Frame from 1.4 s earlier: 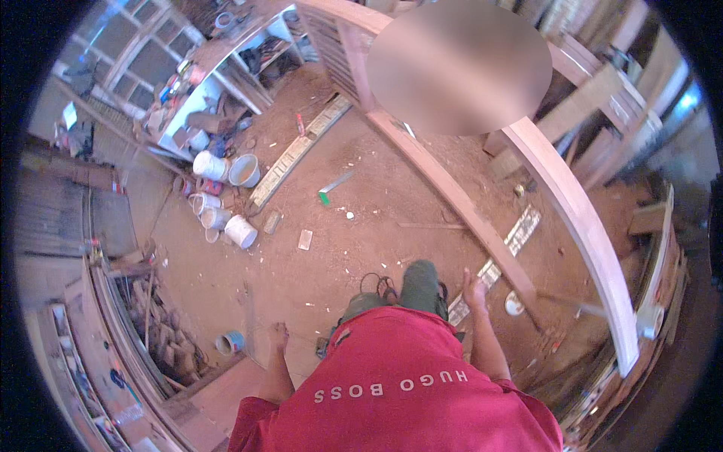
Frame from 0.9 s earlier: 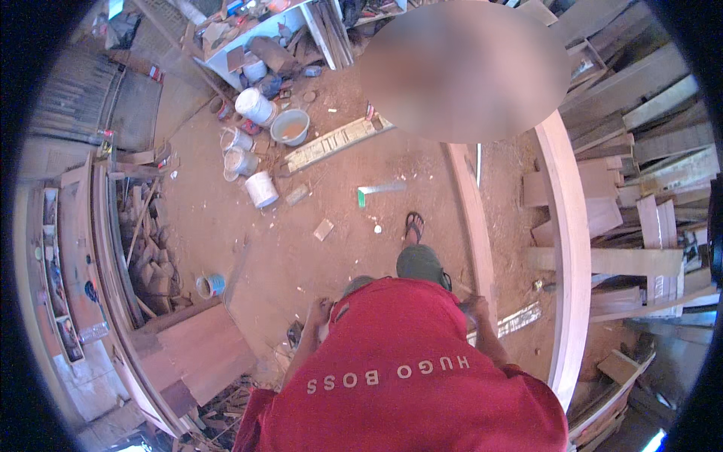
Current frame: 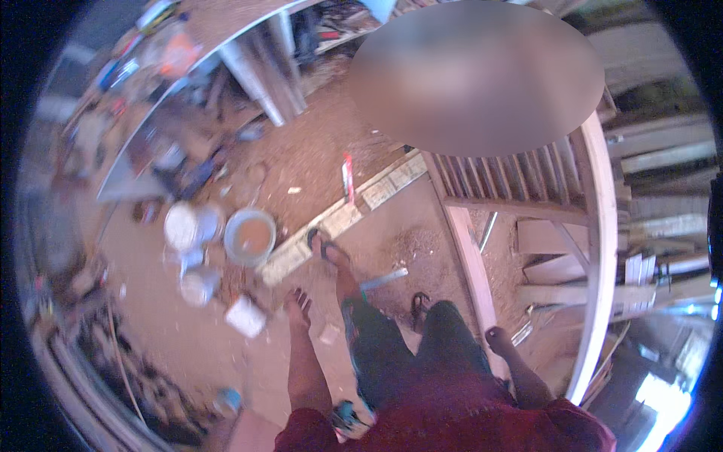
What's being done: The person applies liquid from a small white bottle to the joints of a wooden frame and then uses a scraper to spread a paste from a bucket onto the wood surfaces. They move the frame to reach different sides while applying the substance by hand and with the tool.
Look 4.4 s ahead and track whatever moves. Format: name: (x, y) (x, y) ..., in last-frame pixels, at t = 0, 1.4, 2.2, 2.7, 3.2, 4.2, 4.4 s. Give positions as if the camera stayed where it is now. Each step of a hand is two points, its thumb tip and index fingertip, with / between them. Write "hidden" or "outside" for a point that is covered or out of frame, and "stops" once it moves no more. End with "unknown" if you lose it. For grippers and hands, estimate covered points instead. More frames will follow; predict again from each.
grey plastic bucket of sawdust: (250, 237) (302, 250) (313, 204) (298, 195) (300, 198) (307, 218) (308, 213)
small white glue bottle: hidden (292, 242) (305, 201) (293, 197) (292, 195) (303, 208) (305, 203)
left hand: (292, 293)/(295, 290) (293, 274)/(294, 274) (309, 228)/(312, 231) (315, 221)/(309, 217) (305, 220)/(307, 222) (304, 238)/(306, 240) (298, 233)/(297, 236)
right hand: (486, 334)/(488, 335) (420, 337)/(419, 340) (392, 249)/(402, 239) (393, 246)/(404, 239) (392, 246)/(402, 240) (387, 240)/(396, 239) (386, 245)/(393, 247)

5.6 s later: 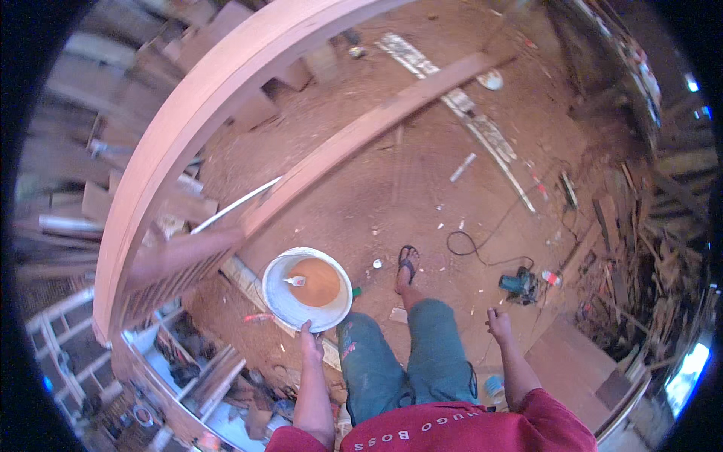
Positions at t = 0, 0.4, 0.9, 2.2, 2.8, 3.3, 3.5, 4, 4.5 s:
grey plastic bucket of sawdust: (307, 290) (357, 203) (452, 130) (494, 120) stops
small white glue bottle: (296, 281) (341, 191) (437, 117) hidden hidden hidden hidden hidden hidden
left hand: (308, 322)/(307, 318) (344, 238)/(339, 235) (433, 146)/(423, 144) (438, 97)/(435, 94) (359, 118)/(352, 115) stops
right hand: (488, 309)/(487, 312) (488, 298)/(488, 299) (536, 183)/(536, 182) (487, 131)/(486, 129) (434, 96)/(434, 95) (432, 107)/(430, 97) (432, 115)/(429, 101) stops

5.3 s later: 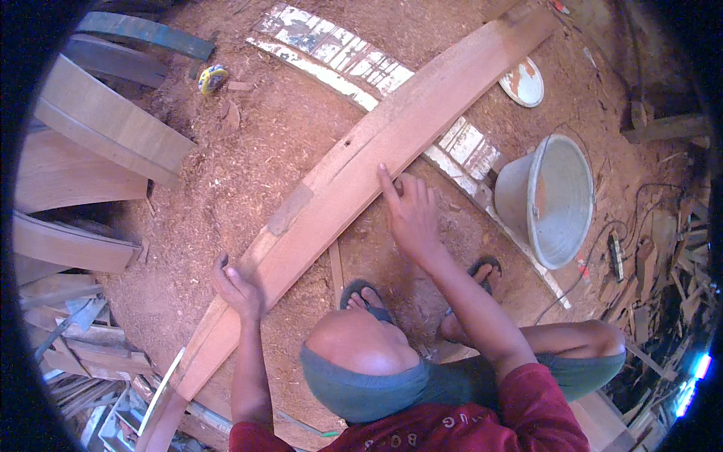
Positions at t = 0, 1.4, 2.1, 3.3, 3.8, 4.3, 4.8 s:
right hand: (394, 199)/(382, 166) (396, 210)/(398, 156) (392, 204)/(384, 156) (532, 189)/(531, 189) (410, 181)/(412, 173) (396, 192)/(384, 172) (401, 197)/(384, 170)

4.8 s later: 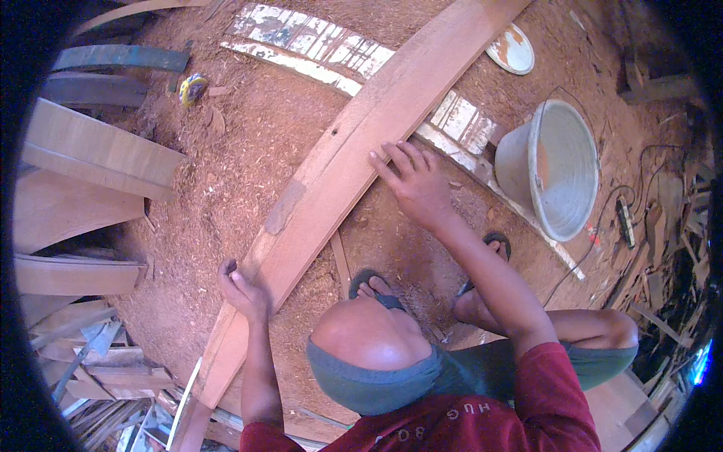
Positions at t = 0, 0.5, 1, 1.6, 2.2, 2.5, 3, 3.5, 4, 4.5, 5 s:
small white glue bottle: hidden hidden hidden (576, 139) (409, 172) (402, 171) (401, 172) (403, 170) (402, 170) (413, 171) (399, 170)
right hand: (397, 180)/(376, 154) (413, 171)/(395, 141) (525, 147)/(531, 133) (564, 145)/(567, 132) (405, 178)/(411, 166) (398, 176)/(404, 164) (395, 175)/(403, 165) (397, 175)/(404, 165) (396, 173)/(404, 163) (407, 176)/(411, 167) (395, 175)/(401, 163)

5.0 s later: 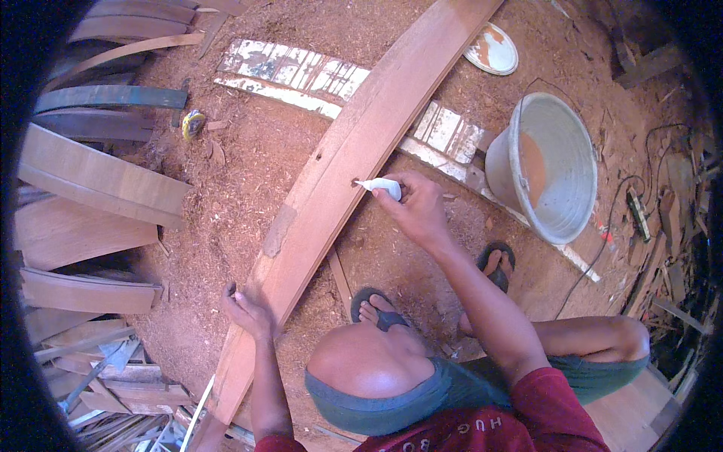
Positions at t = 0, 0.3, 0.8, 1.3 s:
small white glue bottle: (383, 188) (386, 186) (344, 223) (226, 252)
left hand: (237, 292)/(231, 284) (243, 292)/(232, 285) (354, 235)/(352, 225) (235, 252)/(233, 251)
right hand: (378, 193)/(385, 181) (382, 193)/(385, 180) (361, 233)/(351, 221) (521, 158)/(523, 153)

